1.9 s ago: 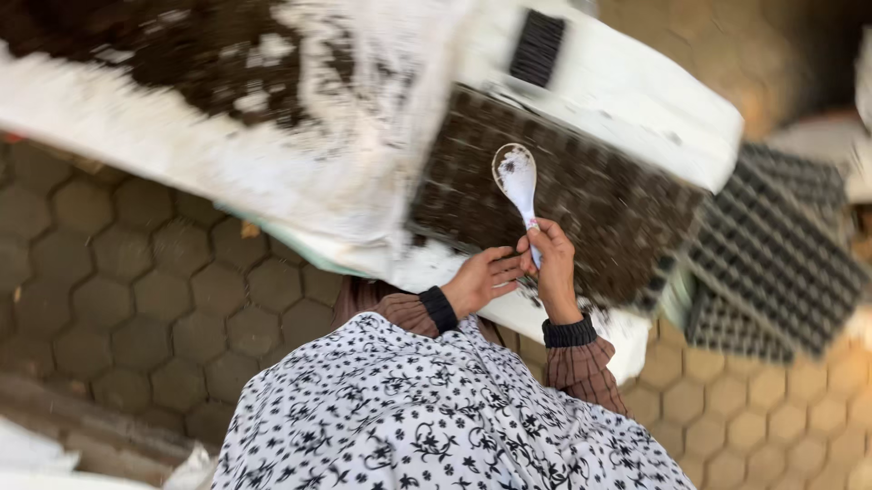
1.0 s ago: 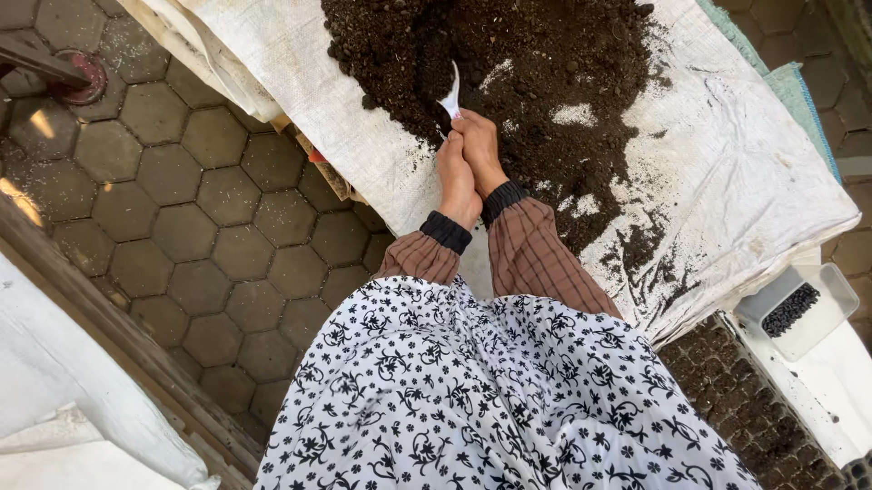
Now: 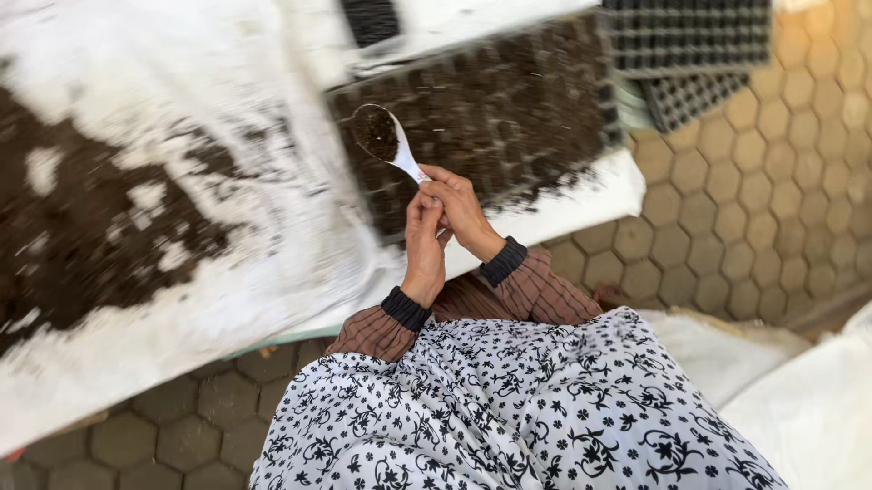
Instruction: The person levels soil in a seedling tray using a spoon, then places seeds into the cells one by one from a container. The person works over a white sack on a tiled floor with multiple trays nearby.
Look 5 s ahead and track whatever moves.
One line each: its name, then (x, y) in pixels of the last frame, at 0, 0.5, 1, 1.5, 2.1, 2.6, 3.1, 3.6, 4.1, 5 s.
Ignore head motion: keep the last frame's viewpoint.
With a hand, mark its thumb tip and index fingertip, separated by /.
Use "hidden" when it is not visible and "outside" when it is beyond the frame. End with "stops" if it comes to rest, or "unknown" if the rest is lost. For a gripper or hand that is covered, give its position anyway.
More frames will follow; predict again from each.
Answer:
white plastic spoon: (401, 155) (705, 231) (709, 253) (700, 251) (702, 244) (694, 232) (706, 187) (680, 259) (589, 161) outside
left hand: (435, 203)/(434, 188) (543, 254)/(542, 256) (548, 244)/(540, 245) (538, 230)/(529, 232) (541, 230)/(533, 233) (538, 230)/(531, 231) (540, 230)/(534, 231) (539, 229)/(533, 231) (560, 204)/(574, 217) (359, 16)/(366, 12)
right hand: (427, 184)/(418, 168) (703, 258)/(702, 244) (705, 275)/(709, 262) (697, 272)/(702, 261) (695, 266)/(705, 256) (693, 253)/(693, 243) (707, 210)/(705, 200) (680, 279)/(675, 272) (602, 189)/(592, 184) (385, 10)/outside

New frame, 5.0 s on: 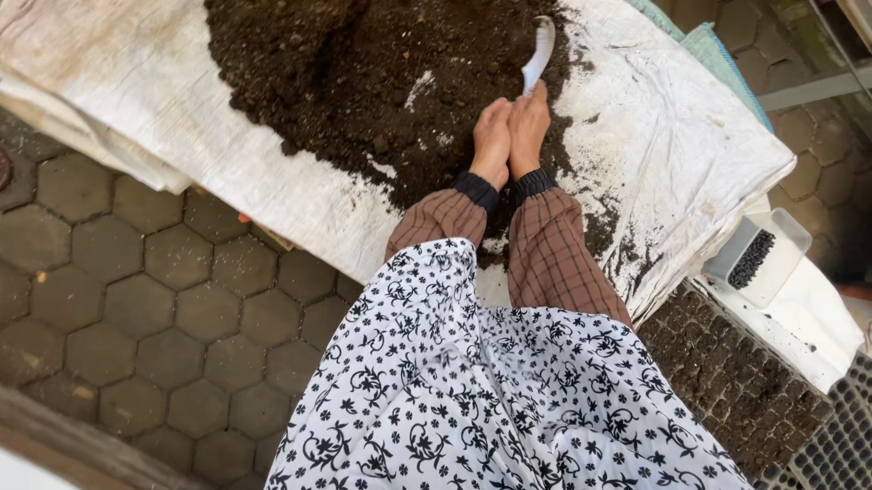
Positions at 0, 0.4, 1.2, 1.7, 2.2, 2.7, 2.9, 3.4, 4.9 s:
white plastic spoon: (534, 67) (508, 70) (675, 363) (808, 488) (776, 466) (780, 456) (786, 457) (782, 461) (780, 461)
left hand: (505, 102)/(507, 95) (516, 99)/(505, 89) (654, 405)/(648, 380) (643, 407)/(632, 392) (654, 395)/(636, 383) (657, 387)/(639, 381) (658, 387)/(645, 386) stops
right hand: (527, 96)/(537, 81) (518, 100)/(513, 84) (681, 403)/(676, 373) outside outside/(770, 475) (766, 479)/(772, 465) (770, 480)/(777, 466) (768, 482)/(775, 469) (759, 485)/(775, 474)

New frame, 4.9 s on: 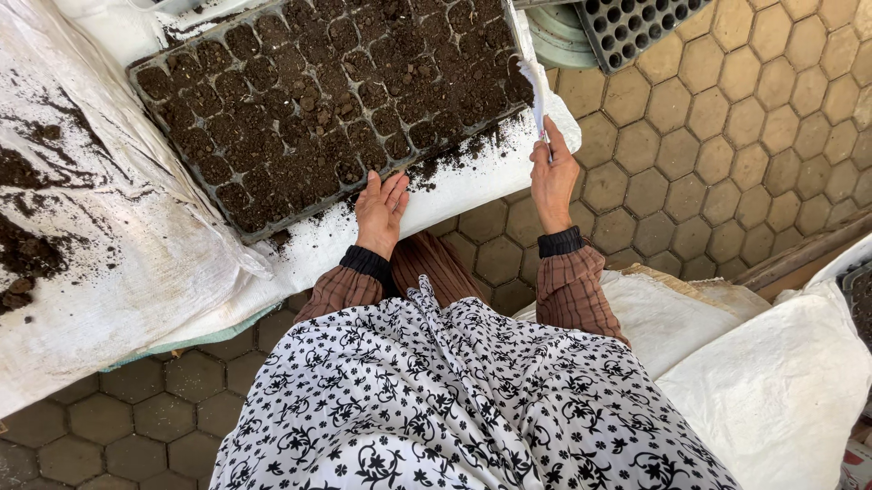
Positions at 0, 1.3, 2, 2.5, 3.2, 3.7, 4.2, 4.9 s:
white plastic spoon: (538, 102) (524, 71) (477, 65) (389, 13) (336, 81) (394, 107) (340, 168) (395, 103)
left hand: (372, 173)/(380, 183) (371, 172)/(380, 181) (371, 173)/(383, 180) (365, 176)/(376, 191) (350, 184)/(360, 190) (325, 195)/(330, 201) stops
right hand: (541, 145)/(547, 118) (533, 101)/(537, 82) (481, 104)/(494, 71) (418, 51)/(419, 20) (367, 116)/(366, 81) (417, 139)/(421, 108) (373, 193)/(371, 166) (416, 137)/(422, 110)

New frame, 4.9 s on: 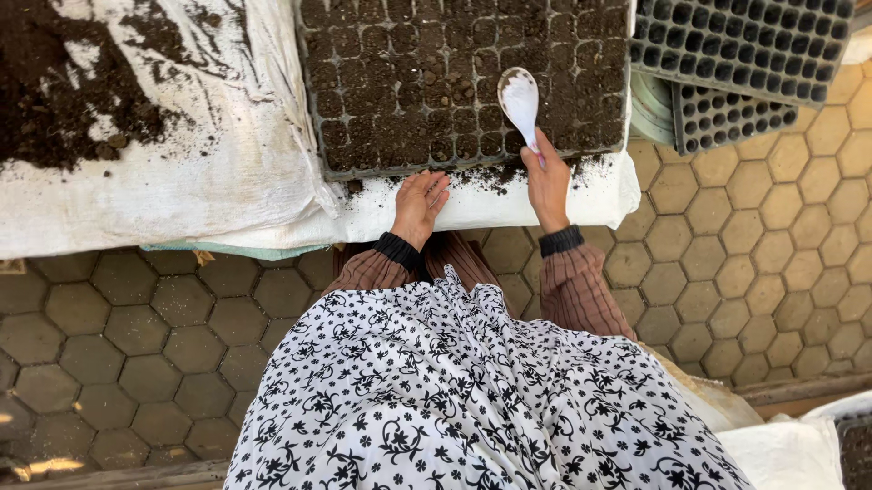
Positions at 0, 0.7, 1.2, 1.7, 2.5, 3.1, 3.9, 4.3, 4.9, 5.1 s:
white plastic spoon: (523, 114) (378, 92) (219, 85) (175, 71) (157, 111) stops
clear plastic container of black seeds: hidden hidden outside outside outside outside (449, 164) (512, 194) (548, 167) (554, 170)
left hand: (426, 173)/(426, 175) (380, 174)/(378, 178) (339, 209)/(348, 209) (259, 205)/(272, 205) (228, 161)/(234, 153) (322, 76)/(327, 66) (427, 171)/(429, 151) (488, 195)/(476, 171) (527, 180)/(504, 158) (535, 184)/(506, 159)
right hand: (527, 150)/(540, 129) (407, 119)/(408, 94) (263, 125)/(256, 105) (207, 114)/(206, 91) outside outside (475, 184)/(469, 163) (520, 212)/(515, 197) (652, 98)/(652, 91) (658, 56)/(659, 49)

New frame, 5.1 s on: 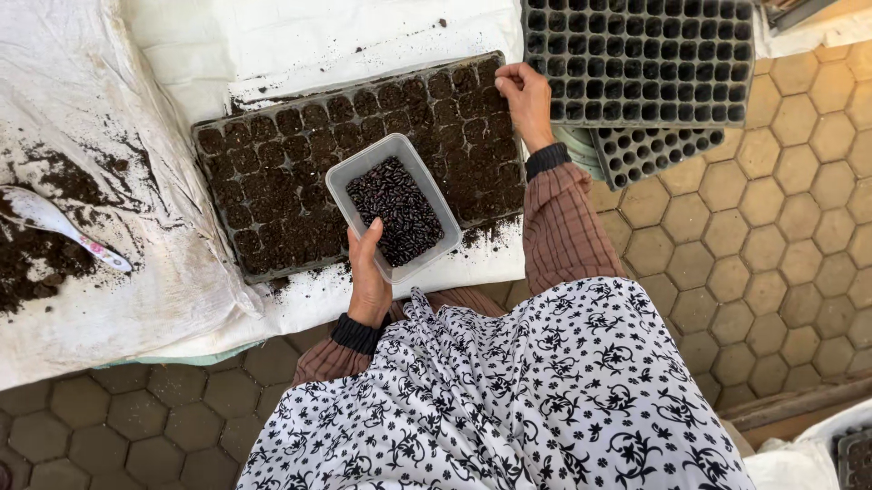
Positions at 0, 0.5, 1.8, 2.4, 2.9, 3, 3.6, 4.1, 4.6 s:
clear plastic container of black seeds: (394, 207) (387, 206) (449, 205) (403, 215) (393, 217) (394, 216) (421, 211) (437, 216) (402, 214)
left hand: (376, 224)/(365, 203) (372, 224)/(355, 206) (431, 216)/(420, 199) (385, 229)/(382, 216) (375, 230)/(373, 217) (376, 231)/(374, 218) (408, 224)/(394, 207) (420, 225)/(405, 209) (382, 225)/(381, 216)
right hand: (499, 80)/(500, 74) (491, 78)/(490, 74) (458, 207)/(454, 200) (493, 108)/(494, 103) (483, 109)/(484, 101) (481, 109)/(483, 103) (428, 205)/(424, 191) (440, 210)/(440, 204) (499, 134)/(498, 129)

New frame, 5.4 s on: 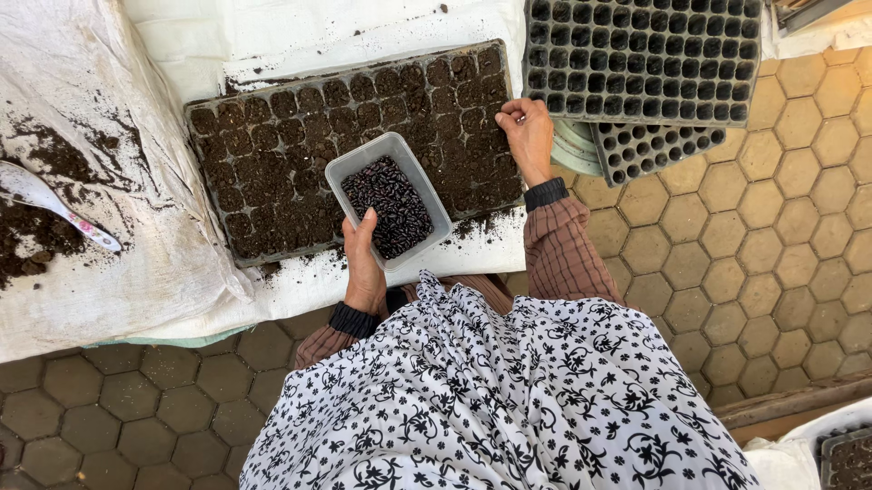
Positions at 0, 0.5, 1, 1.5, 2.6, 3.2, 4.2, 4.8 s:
clear plastic container of black seeds: (388, 200) (419, 190) (416, 196) (390, 202) (400, 165) (384, 156) (390, 161) (396, 164)
left hand: (369, 214)/(365, 204) (401, 202)/(390, 184) (394, 201)/(387, 186) (370, 210)/(368, 196) (379, 171)/(369, 156) (364, 162)/(354, 151) (370, 169)/(361, 157) (380, 173)/(370, 161)
right hand: (500, 115)/(505, 109) (421, 194)/(419, 178) (451, 184)/(449, 179) (519, 140)/(525, 137) (395, 158)/(394, 145) (535, 157)/(537, 155) (424, 155)/(425, 146) (400, 154)/(404, 148)

